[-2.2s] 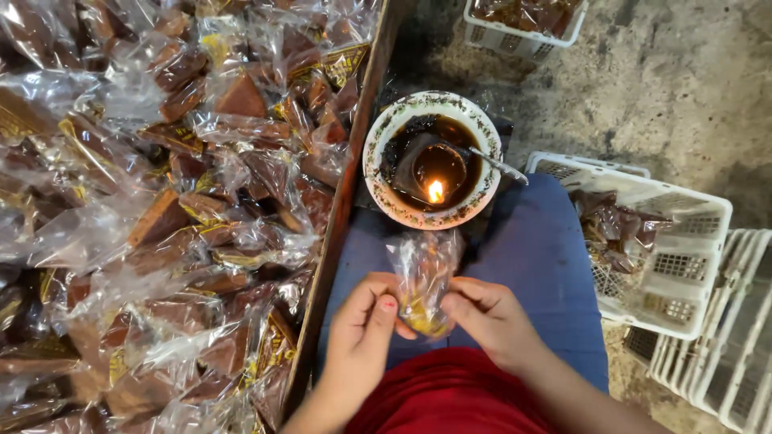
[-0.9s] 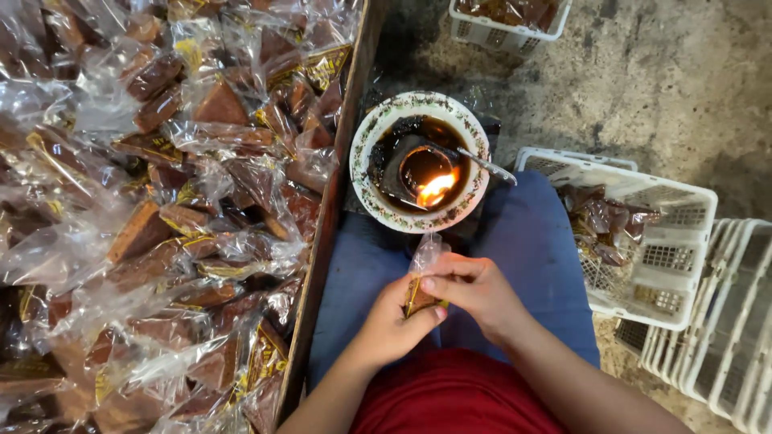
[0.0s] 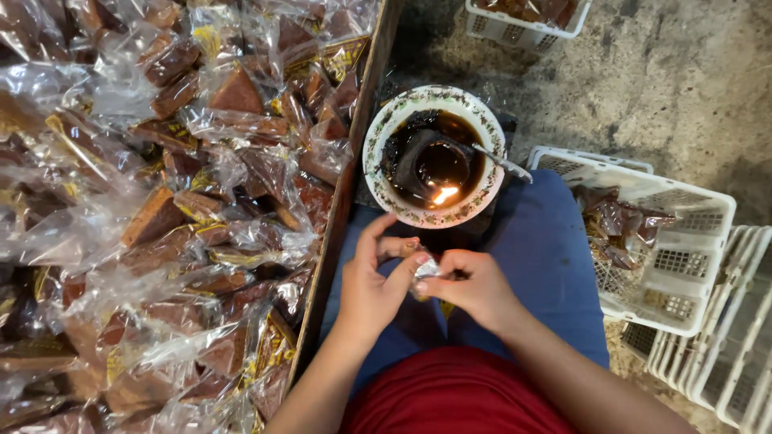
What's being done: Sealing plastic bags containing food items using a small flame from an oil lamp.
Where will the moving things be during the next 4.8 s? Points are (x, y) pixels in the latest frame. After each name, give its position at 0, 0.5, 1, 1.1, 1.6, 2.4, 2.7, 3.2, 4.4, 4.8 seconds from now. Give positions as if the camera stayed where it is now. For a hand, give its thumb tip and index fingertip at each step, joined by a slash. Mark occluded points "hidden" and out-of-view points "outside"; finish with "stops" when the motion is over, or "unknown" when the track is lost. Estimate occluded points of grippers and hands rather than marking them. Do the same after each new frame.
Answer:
bagged brown sweet with gold label: (426, 275) (640, 225) hidden hidden hidden hidden hidden hidden hidden hidden
bagged brown sweet with gold label: hidden hidden (431, 317) (465, 267) (478, 301) (443, 252) (454, 276) (443, 265) hidden hidden
bagged brown sweet with gold label: (312, 198) (312, 198) (312, 198) (312, 198) (312, 198) (312, 198) (312, 198) (312, 198) (312, 198) (472, 299)
left hand: (426, 259)/(392, 217) (221, 237)/(229, 221) (411, 298)/(422, 261) (429, 294)/(429, 229) (449, 295)/(440, 297) (398, 252)/(390, 268) (455, 296)/(449, 245) (465, 284)/(458, 283) (303, 221)/(296, 223) (445, 296)/(437, 269)
right hand: (422, 288)/(438, 287) (650, 235)/(656, 250) (424, 336)/(418, 313) (442, 300)/(444, 268) (507, 260)/(528, 238) (464, 273)/(469, 262) (484, 245)/(469, 255) (439, 244)/(443, 250) (712, 231)/(732, 227) (448, 301)/(455, 280)

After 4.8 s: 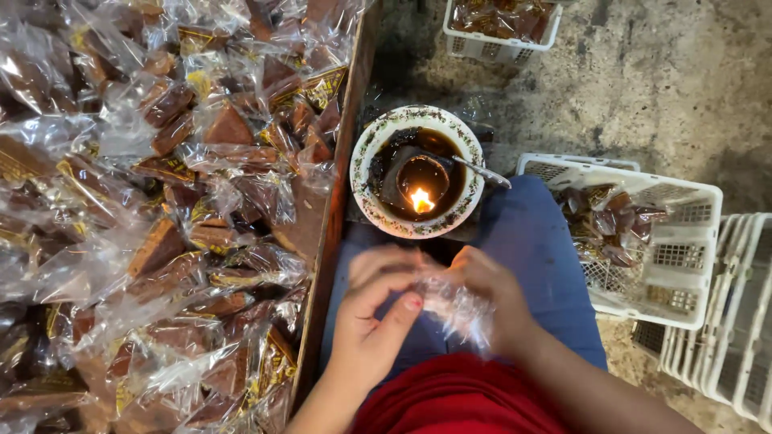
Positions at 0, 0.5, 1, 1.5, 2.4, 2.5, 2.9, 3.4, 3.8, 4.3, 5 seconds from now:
bagged brown sweet with gold label: (451, 301) (476, 284) (435, 262) (436, 274) (437, 270) (439, 273) hidden hidden hidden hidden hidden
bagged brown sweet with gold label: (312, 180) (312, 180) (312, 180) (312, 180) (312, 180) (312, 180) (308, 183) (376, 234) (452, 264) (440, 281) (442, 241)
left hand: (428, 302)/(420, 276) (432, 301)/(431, 297) (406, 273)/(404, 259) (456, 291)/(442, 281) (425, 293)/(429, 219) (434, 296)/(435, 220) (326, 186)/(319, 181) (352, 231)/(359, 212) (455, 309)/(429, 221) (443, 274)/(453, 272) (405, 257)/(408, 240)
right hand: (438, 307)/(442, 286) (547, 226)/(571, 217) (469, 282)/(469, 277) (453, 276)/(477, 246) (435, 243)/(440, 245) (438, 263)/(441, 243) (682, 214)/(683, 209) (476, 311)/(483, 230) (441, 277)/(453, 257) (463, 257)/(488, 216) (446, 246)/(444, 233)

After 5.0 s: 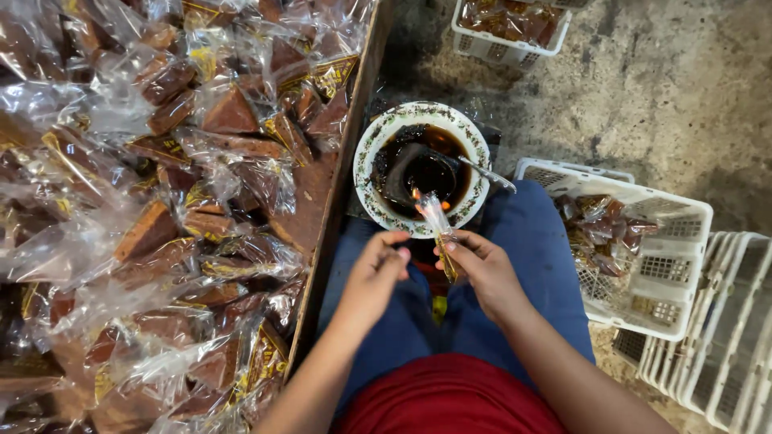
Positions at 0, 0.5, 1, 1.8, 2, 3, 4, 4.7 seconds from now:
bagged brown sweet with gold label: (443, 241) (451, 282) (489, 280) hidden hidden hidden hidden hidden
metal spoon: (482, 170) (482, 170) (482, 170) (485, 149) (498, 125) (464, 160) (457, 184) (478, 202)
left hand: (403, 255)/(407, 238) (431, 284)/(459, 296) (442, 298)/(440, 259) (349, 256)/(324, 224) (349, 257)/(322, 224) (353, 255)/(321, 214) stops
right hand: (446, 246)/(443, 233) (458, 271)/(446, 259) (514, 257)/(504, 261) (509, 156)/(508, 143) (525, 126)/(514, 117) (510, 124)/(489, 140) (514, 174)/(491, 183) (530, 207)/(521, 202)

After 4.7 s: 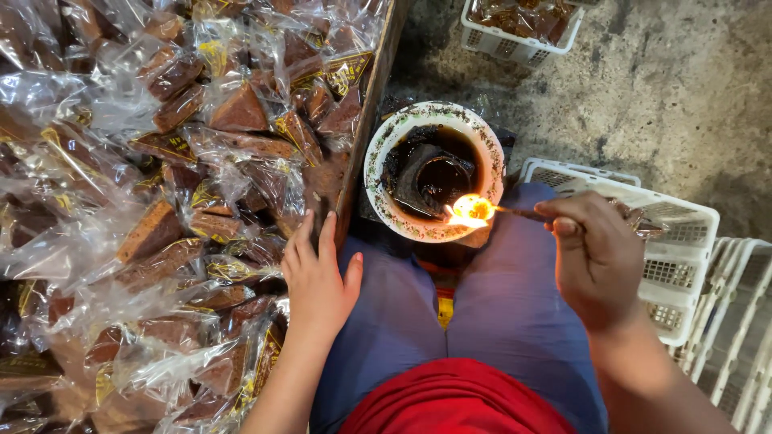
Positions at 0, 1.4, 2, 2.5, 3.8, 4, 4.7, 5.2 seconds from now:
bagged brown sweet with gold label: (247, 143) (247, 143) (247, 143) (247, 143) (254, 152) (293, 218) (291, 215) (277, 252)
metal spoon: (502, 210) (470, 190) (507, 167) (481, 159) (480, 150) (496, 147) (478, 162) (484, 155)
left hand: (358, 258)/(330, 215) (356, 256)/(331, 212) (354, 256)/(326, 213) (355, 256)/(329, 211) (212, 161)/(216, 155) (260, 201)/(250, 164) (330, 251)/(322, 217) (229, 229)/(225, 232)
right hand: (549, 214)/(538, 208) (513, 208)/(504, 211) (558, 206)/(552, 199) (534, 169)/(522, 163) (553, 167)/(541, 159) (555, 169)/(545, 159) (548, 179)/(535, 167) (525, 173)/(516, 164)

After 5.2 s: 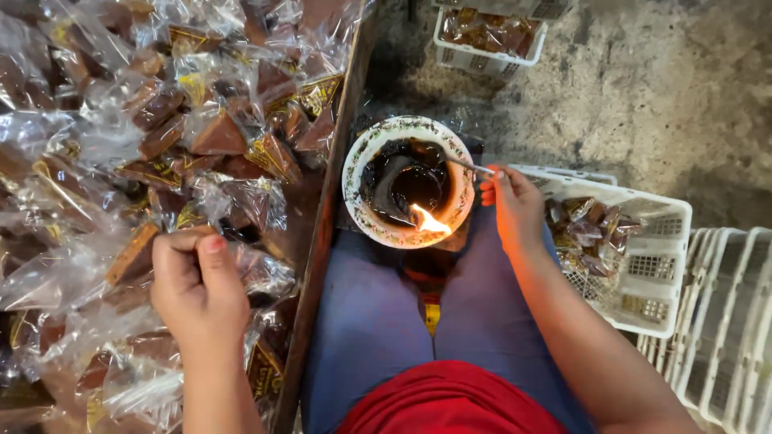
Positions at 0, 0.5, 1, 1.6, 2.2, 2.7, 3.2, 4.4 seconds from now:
bagged brown sweet with gold label: (259, 268) (329, 271) (418, 286) (442, 287) (436, 302) (424, 297) (436, 280) hidden
left hand: (211, 248)/(208, 252) (296, 253)/(286, 237) (403, 296)/(387, 258) (399, 307)/(401, 304) (428, 322)/(425, 275) (418, 284)/(420, 279) (423, 292)/(426, 276) (360, 309)/(369, 268)
right hand: (500, 177)/(491, 169) (525, 183)/(513, 171) (436, 300)/(433, 234) (472, 301)/(482, 253) (441, 297)/(451, 294) (418, 293)/(421, 299) (440, 252)/(439, 264) (411, 334)/(412, 282)

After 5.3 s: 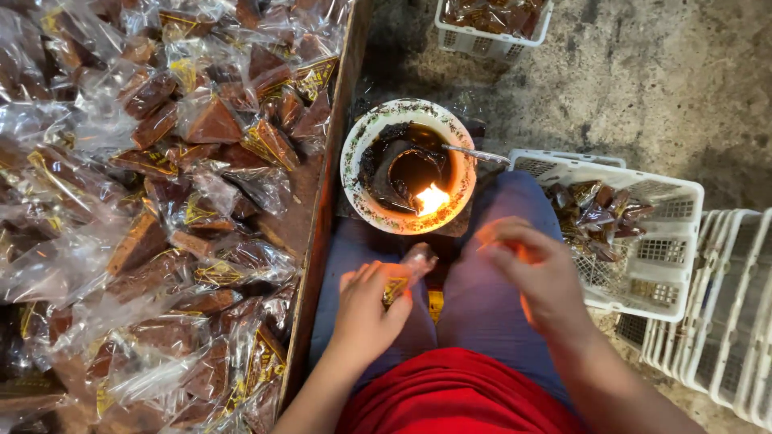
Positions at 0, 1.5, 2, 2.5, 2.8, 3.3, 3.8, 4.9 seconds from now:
bagged brown sweet with gold label: (402, 277) (639, 215) stops
bagged brown sweet with gold label: (259, 190) (227, 194) (423, 295) (471, 313) (453, 276) (452, 276) (436, 281) (422, 275)
left hand: (407, 299)/(408, 278) (269, 207)/(254, 188) (403, 332)/(406, 276) (434, 319)/(427, 316) (431, 317)/(420, 314) (423, 305)/(423, 261) (440, 291)/(453, 283) (403, 280)/(413, 254)
right hand: (481, 264)/(473, 239) (639, 262)/(643, 252) (424, 306)/(446, 284) (503, 241)/(526, 230) (465, 309)/(455, 273) (474, 285)/(486, 282) (446, 301)/(453, 232) (430, 317)/(436, 311)

